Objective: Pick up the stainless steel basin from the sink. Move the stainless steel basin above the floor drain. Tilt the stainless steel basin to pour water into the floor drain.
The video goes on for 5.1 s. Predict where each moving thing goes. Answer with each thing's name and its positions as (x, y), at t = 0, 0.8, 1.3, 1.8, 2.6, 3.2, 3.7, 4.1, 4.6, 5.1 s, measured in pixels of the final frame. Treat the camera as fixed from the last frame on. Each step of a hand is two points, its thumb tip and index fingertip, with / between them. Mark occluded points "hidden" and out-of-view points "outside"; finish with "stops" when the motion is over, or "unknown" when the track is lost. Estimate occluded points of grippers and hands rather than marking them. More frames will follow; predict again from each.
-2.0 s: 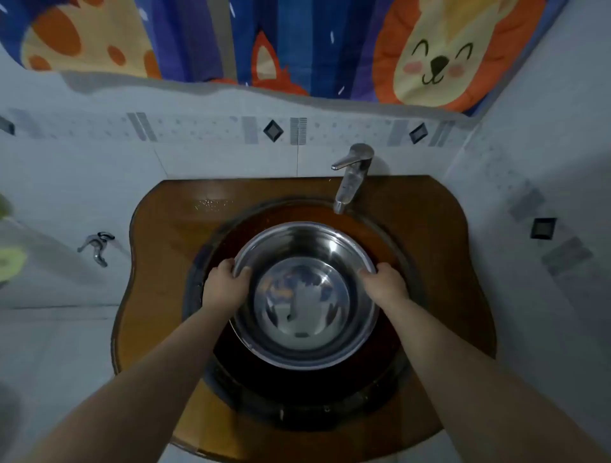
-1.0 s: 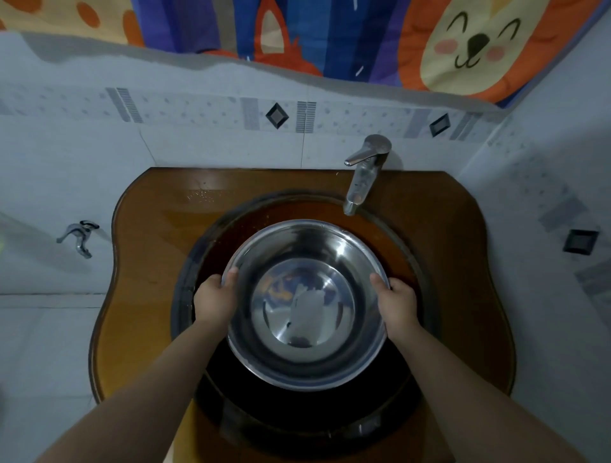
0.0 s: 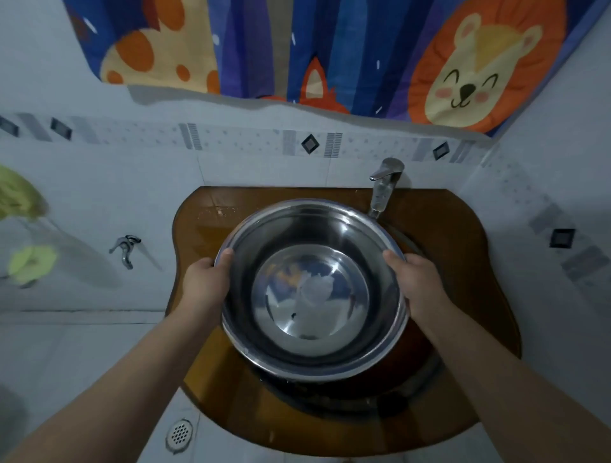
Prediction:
stainless steel basin: (311, 290) (183, 307) (55, 380) outside (63, 422) (134, 409) (155, 405) stops
left hand: (227, 245)/(233, 263) (41, 304)/(71, 328) outside outside outside (71, 440)/(86, 444) (101, 429)/(113, 437) stops
right hand: (382, 251)/(384, 265) (243, 232)/(252, 249) (114, 271)/(123, 286) (5, 333)/(28, 338) (95, 357)/(105, 362) (153, 362)/(160, 365) (174, 364)/(183, 367) stops

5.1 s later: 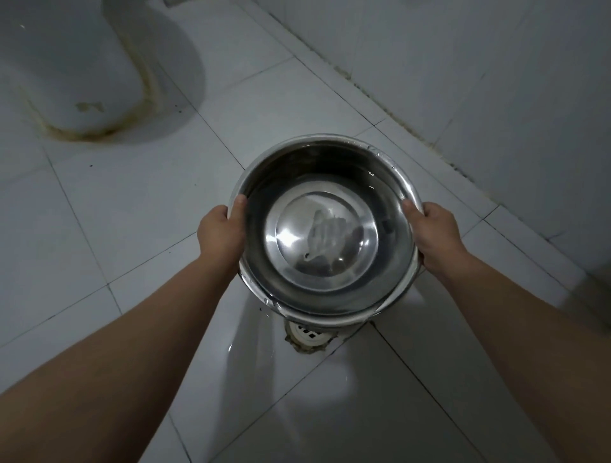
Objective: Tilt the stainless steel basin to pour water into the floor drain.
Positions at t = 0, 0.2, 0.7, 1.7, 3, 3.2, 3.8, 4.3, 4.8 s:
stainless steel basin: (326, 231) (326, 230) (323, 230) (320, 228) (327, 224) (328, 223) (330, 221) stops

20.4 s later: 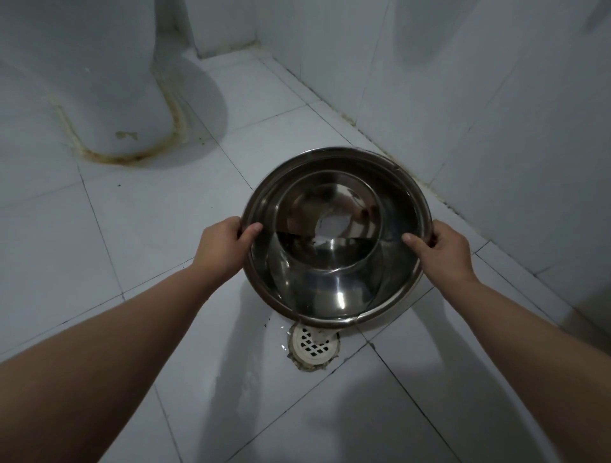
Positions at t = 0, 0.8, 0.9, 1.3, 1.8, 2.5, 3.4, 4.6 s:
stainless steel basin: (336, 237) (335, 241) (335, 241) (333, 242) (334, 243) (333, 243) (333, 250) (333, 255)
left hand: (259, 220)/(252, 236) (256, 231)/(255, 239) (256, 232)/(254, 239) (254, 233)/(253, 239) (255, 235)/(253, 239) (254, 236)/(253, 239) (253, 244)/(250, 247) (250, 254)/(245, 259)
right hand: (405, 232)/(416, 238) (403, 236)/(417, 246) (403, 237)/(416, 247) (402, 239)/(415, 247) (403, 243)/(414, 247) (406, 243)/(413, 248) (406, 254)/(411, 258) (408, 264)/(415, 269)

